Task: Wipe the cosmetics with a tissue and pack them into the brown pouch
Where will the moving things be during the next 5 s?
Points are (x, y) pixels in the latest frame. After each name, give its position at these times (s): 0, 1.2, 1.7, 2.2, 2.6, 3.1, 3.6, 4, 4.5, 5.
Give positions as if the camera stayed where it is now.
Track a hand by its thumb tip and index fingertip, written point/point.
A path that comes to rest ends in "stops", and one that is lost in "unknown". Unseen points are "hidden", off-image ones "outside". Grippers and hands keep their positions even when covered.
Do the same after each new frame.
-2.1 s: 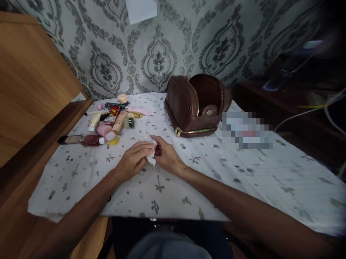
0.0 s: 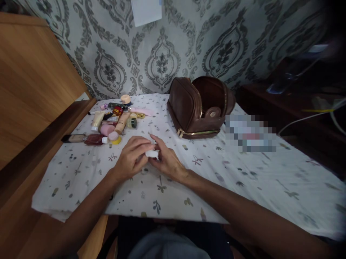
round pink and clear compact: (154, 147) (145, 153) (149, 151) (144, 152) (146, 152) (146, 152) (147, 151) (151, 152) (154, 149) (166, 145)
white tissue: (152, 154) (138, 143) (140, 147) (137, 142) (139, 145) (136, 144) (135, 145) (138, 149) (143, 148) (160, 139)
left hand: (148, 152)/(157, 148) (138, 143)/(142, 139) (142, 148)/(145, 144) (133, 144)/(139, 138) (136, 149)/(145, 140) (140, 146)/(144, 139) (141, 145)/(143, 143) (142, 144)/(146, 142) (143, 144)/(149, 135) (162, 141)/(168, 133)
right hand: (150, 159)/(149, 134) (148, 156)/(145, 147) (148, 156)/(145, 147) (148, 156)/(145, 147) (148, 155)/(146, 147) (149, 155)/(146, 147) (149, 155)/(147, 148) (148, 155)/(147, 147) (149, 151)/(151, 147) (161, 149)/(165, 145)

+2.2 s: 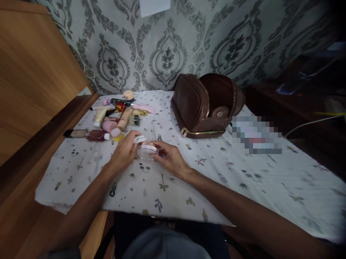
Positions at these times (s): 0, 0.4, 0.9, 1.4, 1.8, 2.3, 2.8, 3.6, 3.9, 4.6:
round pink and clear compact: (147, 150) (149, 150) (148, 150) (149, 149) (154, 150) (157, 147) (170, 143) (172, 141) stops
white tissue: (139, 140) (142, 143) (139, 142) (138, 143) (141, 146) (146, 146) (164, 138) (158, 143) stops
left hand: (136, 142)/(142, 136) (139, 147)/(148, 138) (143, 144)/(147, 137) (144, 143)/(146, 141) (145, 142)/(149, 140) (147, 143)/(153, 133) (166, 139)/(172, 132) (159, 141)/(163, 133) (161, 141)/(164, 136) (159, 141)/(166, 132)
right hand: (151, 154)/(148, 145) (151, 154)/(149, 145) (152, 154)/(149, 145) (152, 153)/(150, 146) (151, 153)/(150, 145) (152, 149)/(154, 145) (165, 147)/(168, 143) (171, 150)/(175, 141) (172, 145)/(177, 142) (171, 140)/(172, 142)

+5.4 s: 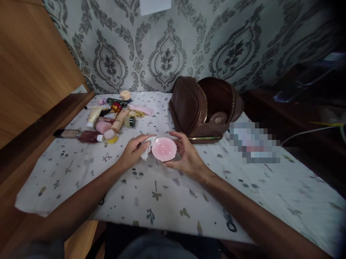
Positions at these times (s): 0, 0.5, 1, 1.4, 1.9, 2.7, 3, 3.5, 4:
round pink and clear compact: (164, 149) (156, 159) (155, 152) (159, 155) (161, 163) (161, 157) (167, 149) (164, 156) (168, 147)
white tissue: (147, 148) (152, 142) (149, 137) (154, 141) (158, 152) (158, 147) (151, 150) (155, 152) (151, 145)
left hand: (151, 141)/(157, 137) (152, 143)/(157, 140) (150, 138)/(152, 133) (155, 143)/(158, 138) (159, 153)/(169, 150) (155, 151)/(165, 147) (155, 150)/(161, 146) (157, 153)/(165, 148) (154, 147)/(158, 139)
right hand: (161, 164)/(168, 133) (161, 175)/(157, 147) (162, 159)/(161, 140) (169, 152)/(157, 147) (155, 175)/(156, 140) (156, 171)/(160, 136) (159, 161)/(168, 131) (157, 168)/(160, 137) (174, 140)/(164, 137)

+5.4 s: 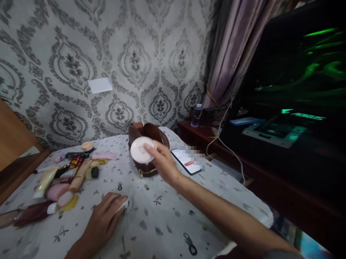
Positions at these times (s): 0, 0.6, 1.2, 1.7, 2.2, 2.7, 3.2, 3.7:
round pink and clear compact: (143, 150) (142, 127) (143, 129) (146, 132) (148, 134) hidden hidden hidden
white tissue: (123, 206) (129, 203) (134, 166) (143, 151) (140, 151) stops
left hand: (121, 208)/(128, 199) (124, 205)/(130, 198) (128, 166)/(131, 165) (144, 147)/(146, 146) (139, 149)/(142, 147) stops
right hand: (145, 145)/(143, 150) (144, 126)/(144, 124) (146, 127)/(145, 124) (147, 131)/(147, 128) (148, 133)/(148, 130) (145, 134)/(147, 131) (144, 137)/(146, 133) (145, 138)/(146, 134)

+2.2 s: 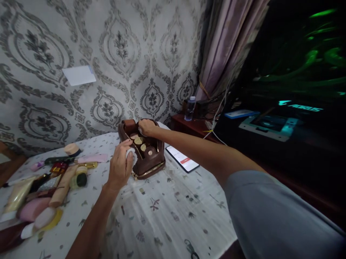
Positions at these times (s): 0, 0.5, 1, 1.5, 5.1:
white tissue: (131, 155) (132, 154) (132, 154) (131, 155) (84, 211)
left hand: (130, 152)/(133, 149) (131, 152)/(133, 149) (131, 153)/(134, 149) (131, 152)/(134, 149) (92, 207)/(86, 209)
right hand: (140, 130)/(139, 127) (136, 131)/(138, 127) (136, 135)/(138, 130) (136, 135)/(138, 131) (106, 203)/(106, 197)

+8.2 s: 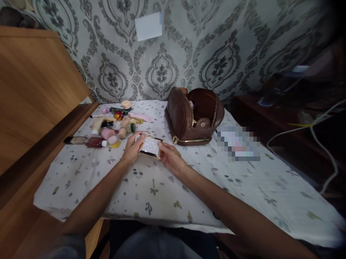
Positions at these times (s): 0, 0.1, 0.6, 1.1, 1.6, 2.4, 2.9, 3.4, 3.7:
white tissue: (138, 138) (139, 138) (147, 145) (137, 139) (145, 142) (145, 142) (151, 144) (137, 140) (134, 139)
square gold glitter compact: (150, 147) (152, 146) (160, 138) (154, 144) (157, 141) (154, 142) (156, 143) (151, 142) (152, 143)
left hand: (146, 134)/(148, 134) (146, 134)/(149, 132) (151, 138)/(153, 132) (144, 134)/(145, 138) (152, 141)/(152, 130) (149, 139)/(151, 133) (155, 144)/(158, 139) (143, 134)/(146, 134) (142, 132)/(144, 134)
right hand: (158, 142)/(159, 148) (159, 141)/(160, 148) (165, 136)/(165, 138) (153, 149)/(158, 133) (161, 137)/(162, 137) (156, 143)/(159, 140) (160, 138)/(159, 140) (156, 143)/(158, 144) (153, 148)/(155, 141)

